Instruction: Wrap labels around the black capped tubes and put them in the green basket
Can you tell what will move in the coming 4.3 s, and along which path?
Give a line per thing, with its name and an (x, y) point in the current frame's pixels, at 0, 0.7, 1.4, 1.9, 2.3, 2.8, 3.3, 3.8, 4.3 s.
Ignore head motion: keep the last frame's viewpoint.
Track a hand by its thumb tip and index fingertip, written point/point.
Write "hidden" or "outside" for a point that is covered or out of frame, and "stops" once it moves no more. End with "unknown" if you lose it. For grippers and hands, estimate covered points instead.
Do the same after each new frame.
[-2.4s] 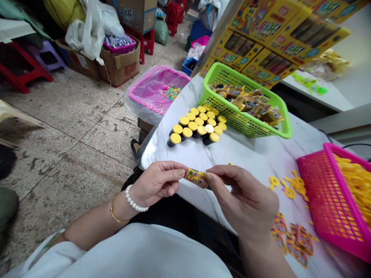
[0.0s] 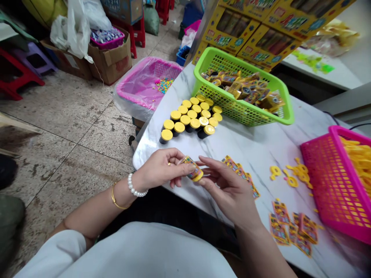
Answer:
black tube with yellow cap: (166, 137) (166, 137) (166, 137) (175, 146) stops
yellow printed label sleeve: (228, 162) (228, 162) (228, 162) (228, 162) (229, 162) (224, 172) (195, 180) (188, 181) (182, 176)
left hand: (201, 168)/(189, 167) (202, 154)/(200, 160) (160, 147)/(154, 139) (178, 149)/(173, 141) (177, 153)/(173, 141) (204, 188)/(198, 175) (180, 172)/(180, 172) (180, 176)/(181, 178) (176, 175)/(175, 172)
right hand: (199, 179)/(199, 160) (198, 177)/(198, 167) (260, 126)/(256, 124) (230, 162)/(227, 163) (229, 160)/(230, 162) (225, 173)/(223, 175) (197, 172)/(194, 185) (190, 175)/(188, 187) (185, 174)/(184, 185)

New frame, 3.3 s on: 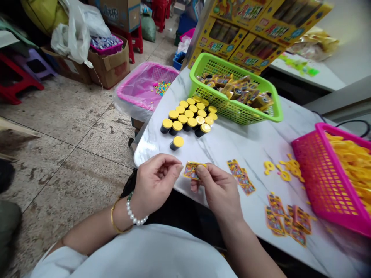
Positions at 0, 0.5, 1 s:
yellow printed label sleeve: (195, 171) (188, 171) (182, 168)
right hand: (196, 165)/(193, 178) (190, 168)/(189, 180) (185, 168)/(184, 179)

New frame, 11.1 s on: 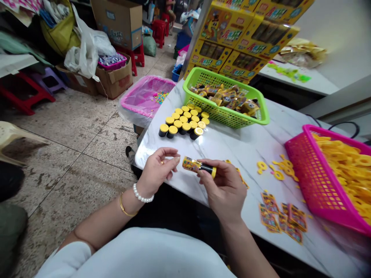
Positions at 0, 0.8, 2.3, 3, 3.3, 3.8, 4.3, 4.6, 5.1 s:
black tube with yellow cap: (204, 169) (189, 166) (231, 143) hidden hidden hidden hidden hidden hidden
yellow printed label sleeve: (192, 164) (186, 165) (230, 142) hidden hidden hidden hidden hidden hidden
yellow printed label sleeve: (229, 165) (229, 165) (229, 165) (229, 165) (229, 165) (230, 161) (194, 164) (193, 165) (182, 179)
left hand: (185, 158)/(178, 153) (191, 161)/(188, 162) (239, 130)/(223, 147) (235, 143)/(222, 147) (231, 144)/(226, 150) (231, 148)/(217, 152) (197, 161)/(187, 164) (182, 167)/(180, 171) (173, 179)/(175, 176)
right hand: (200, 170)/(204, 162) (196, 175)/(195, 164) (237, 144)/(236, 142) (250, 92)/(256, 82) (240, 136)/(238, 134) (230, 156)/(229, 158) (194, 159)/(190, 164) (194, 158)/(187, 169) (183, 176)/(180, 187)

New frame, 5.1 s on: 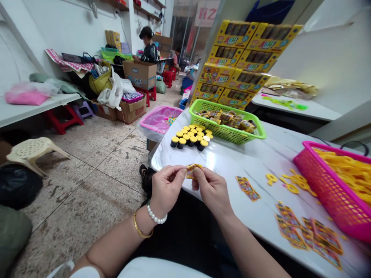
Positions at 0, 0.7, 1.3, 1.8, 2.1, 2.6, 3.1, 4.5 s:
black tube with yellow cap: (181, 143) (181, 143) (193, 146) (189, 155) (189, 156) (191, 157) (190, 157) (205, 154)
yellow printed label sleeve: (193, 171) (174, 161) (172, 157) (177, 157) (176, 156) (179, 157) (179, 154) (204, 151)
left hand: (186, 170)/(188, 170) (175, 160)/(170, 165) (169, 156)/(168, 158) (174, 154)/(173, 156) (172, 154)/(172, 155) (177, 154)/(175, 159) (188, 156)/(185, 156) (212, 154)/(208, 151)
right hand: (194, 167)/(192, 181) (181, 145)/(187, 143) (192, 147)/(193, 142) (189, 157)/(190, 152) (189, 158)/(189, 152) (189, 160)/(192, 154) (192, 163)/(191, 151) (210, 153)/(208, 156)

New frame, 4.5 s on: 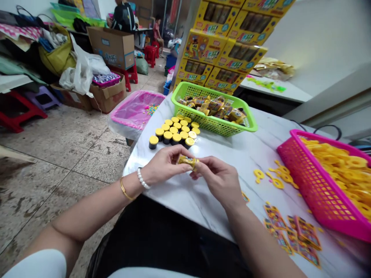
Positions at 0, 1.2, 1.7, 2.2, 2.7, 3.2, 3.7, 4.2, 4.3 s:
black tube with yellow cap: (188, 162) (188, 168) (186, 170) (181, 172) (182, 157) (187, 166) (182, 168) hidden hidden
yellow printed label sleeve: (186, 161) (186, 167) (184, 169) (181, 171) (180, 155) (186, 165) (181, 167) hidden hidden
left hand: (196, 167)/(192, 159) (191, 155)/(185, 166) (192, 156)/(185, 171) (192, 156)/(186, 170) (192, 162)/(186, 160) (191, 156)/(184, 167) (187, 151)/(184, 163) (198, 191)/(189, 182) (197, 192)/(189, 184)
right hand: (194, 163)/(192, 164) (193, 169)/(192, 164) (192, 172)/(191, 167) (188, 176)/(187, 171) (185, 165)/(188, 161) (191, 170)/(193, 166) (185, 170)/(184, 163) (227, 125)/(223, 124) (226, 168)/(223, 166)

